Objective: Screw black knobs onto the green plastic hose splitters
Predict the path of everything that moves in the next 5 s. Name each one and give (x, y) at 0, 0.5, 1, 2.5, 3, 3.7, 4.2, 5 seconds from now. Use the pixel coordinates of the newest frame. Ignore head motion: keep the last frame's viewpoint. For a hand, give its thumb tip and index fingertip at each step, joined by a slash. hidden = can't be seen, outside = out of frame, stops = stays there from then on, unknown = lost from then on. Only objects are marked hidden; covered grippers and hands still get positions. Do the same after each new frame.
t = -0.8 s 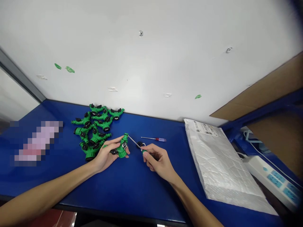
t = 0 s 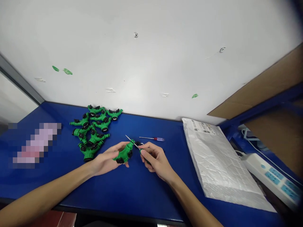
green Y-shaped hose splitter: (125, 153) (118, 155) (118, 157) (119, 153) (123, 167) (126, 170) (128, 167) (120, 157)
green and black screwdriver: (140, 151) (141, 152) (142, 154) (140, 152) (149, 150) (145, 163) (147, 158) (145, 147)
left hand: (121, 151)/(132, 144) (125, 144)/(126, 148) (126, 147)/(126, 150) (127, 144)/(126, 148) (133, 160)/(131, 162) (135, 167)/(136, 167) (132, 163)/(133, 157) (128, 147)/(131, 149)
right hand: (141, 149)/(139, 150) (141, 154)/(137, 153) (141, 156)/(137, 155) (138, 155)/(135, 154) (138, 153)/(140, 152) (134, 162)/(133, 162) (134, 161)/(134, 160) (142, 152)/(138, 143)

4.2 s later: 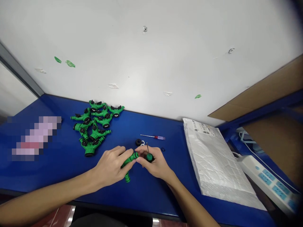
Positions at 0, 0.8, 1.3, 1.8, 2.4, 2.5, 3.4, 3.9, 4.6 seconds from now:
green Y-shaped hose splitter: (129, 163) (122, 153) (121, 153) (120, 153) (121, 160) (122, 162) (120, 154) (121, 158) (121, 152)
green and black screwdriver: (149, 155) (146, 145) (141, 152) (142, 153) (149, 159) (150, 159) (139, 160) (142, 150) (145, 152)
left hand: (133, 160)/(134, 153) (130, 144)/(133, 146) (129, 142)/(129, 146) (129, 143)/(127, 146) (130, 149)/(129, 153) (130, 150)/(129, 154) (127, 144)/(127, 147) (129, 145)/(128, 149) (129, 143)/(131, 145)
right hand: (136, 158)/(135, 157) (144, 150)/(139, 140) (140, 154)/(134, 148) (141, 153)/(138, 161) (146, 152)/(140, 160) (147, 153)/(141, 160) (138, 152)/(131, 160) (142, 148)/(138, 155) (143, 153)/(136, 150)

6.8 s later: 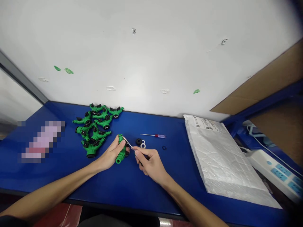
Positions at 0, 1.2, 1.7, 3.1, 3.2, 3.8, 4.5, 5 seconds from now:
green Y-shaped hose splitter: (121, 150) (123, 156) (121, 153) (121, 152) (120, 151) (120, 150) (125, 165) (124, 175)
green and black screwdriver: (137, 152) (142, 144) (143, 151) (137, 153) (135, 152) (133, 152) (141, 146) (135, 157)
left hand: (126, 139)/(126, 143) (129, 144)/(130, 147) (127, 141)/(129, 144) (128, 141)/(127, 146) (127, 140)/(127, 145) (128, 141)/(127, 145) (136, 157)/(135, 156) (137, 173)/(139, 170)
right hand: (135, 150)/(128, 148) (140, 146)/(135, 144) (142, 150)/(137, 154) (136, 152)/(129, 149) (136, 153)/(129, 148) (134, 152)/(127, 149) (135, 149)/(135, 149) (137, 164)/(131, 165)

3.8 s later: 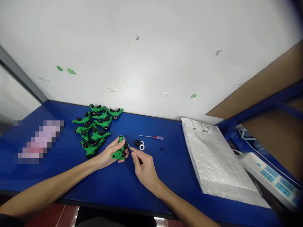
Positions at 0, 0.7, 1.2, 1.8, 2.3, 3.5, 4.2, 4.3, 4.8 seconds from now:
green Y-shaped hose splitter: (120, 151) (124, 166) (124, 175) (123, 172) (124, 164) (121, 153) (118, 149) stops
green and black screwdriver: (133, 153) (140, 147) (134, 157) (168, 144) (172, 146) (158, 128) stops
small red and blue screwdriver: (154, 137) (154, 137) (154, 137) (154, 137) (154, 137) (154, 137) (149, 143) (145, 142) (143, 143)
black valve knob: (126, 146) hidden hidden hidden (132, 158) (124, 145) (123, 142) stops
left hand: (128, 141)/(126, 146) (135, 158)/(135, 157) (137, 174)/(138, 170) (134, 169)/(131, 166) (133, 154)/(130, 155) (123, 141)/(129, 142) (123, 138)/(126, 139) stops
right hand: (133, 152)/(126, 150) (134, 150)/(135, 150) (136, 164)/(130, 165) (171, 147)/(166, 146) (174, 149)/(170, 147) (158, 131)/(154, 129) (153, 138)/(151, 140) (148, 141)/(145, 141) (147, 142)/(145, 142)

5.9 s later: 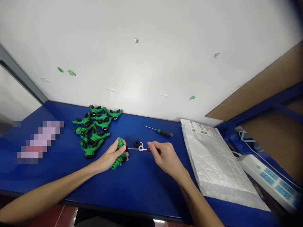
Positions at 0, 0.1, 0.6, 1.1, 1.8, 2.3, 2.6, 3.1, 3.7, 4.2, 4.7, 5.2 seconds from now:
green Y-shaped hose splitter: (120, 156) (119, 155) (119, 153) (119, 157) (118, 156) (117, 154) (120, 157) (123, 162) stops
small red and blue screwdriver: (147, 149) (146, 148) (144, 149) (147, 150) (146, 149) (144, 149) (151, 147) (138, 158) (138, 155) (139, 158) (139, 155) (139, 154)
black valve knob: (126, 149) (126, 148) (125, 147) (126, 150) (125, 149) (124, 147) (127, 150) (131, 155) stops
left hand: (128, 144)/(125, 147) (128, 144)/(125, 147) (126, 143)/(124, 146) (127, 145)/(124, 148) (127, 145)/(125, 147) (126, 143)/(124, 145) (128, 145)/(126, 148) (132, 151)/(131, 155) stops
right hand: (148, 144)/(149, 154) (146, 146)/(148, 152) (145, 149)/(146, 150) (146, 147)/(150, 155) (147, 144)/(149, 150) (146, 152)/(144, 150) (144, 149)/(144, 155) (135, 156)/(137, 165) (131, 154)/(134, 164) (133, 157)/(133, 163) (135, 158)/(136, 163) (134, 156)/(134, 161)

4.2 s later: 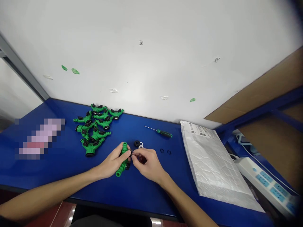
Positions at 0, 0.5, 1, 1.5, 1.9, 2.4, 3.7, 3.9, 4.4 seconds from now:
green Y-shaped hose splitter: (123, 161) (124, 162) (124, 162) (123, 161) (123, 160) (123, 161) (125, 163) (125, 162) (122, 154)
small red and blue screwdriver: (139, 157) (139, 154) (139, 153) (139, 154) (141, 155) (140, 156) (142, 156) (142, 159) (154, 140)
left hand: (131, 150)/(130, 154) (133, 151)/(132, 154) (133, 151)/(131, 154) (132, 150)/(132, 154) (132, 149)/(131, 153) (133, 150)/(131, 153) (134, 151)/(131, 155) (132, 149)/(131, 154) (128, 143)/(131, 143)
right hand: (134, 156)/(133, 162) (135, 158)/(136, 162) (134, 155)/(134, 160) (134, 154)/(134, 161) (134, 154)/(134, 158) (136, 156)/(134, 159) (130, 158)/(132, 161) (134, 159)/(132, 156) (149, 142)/(148, 142)

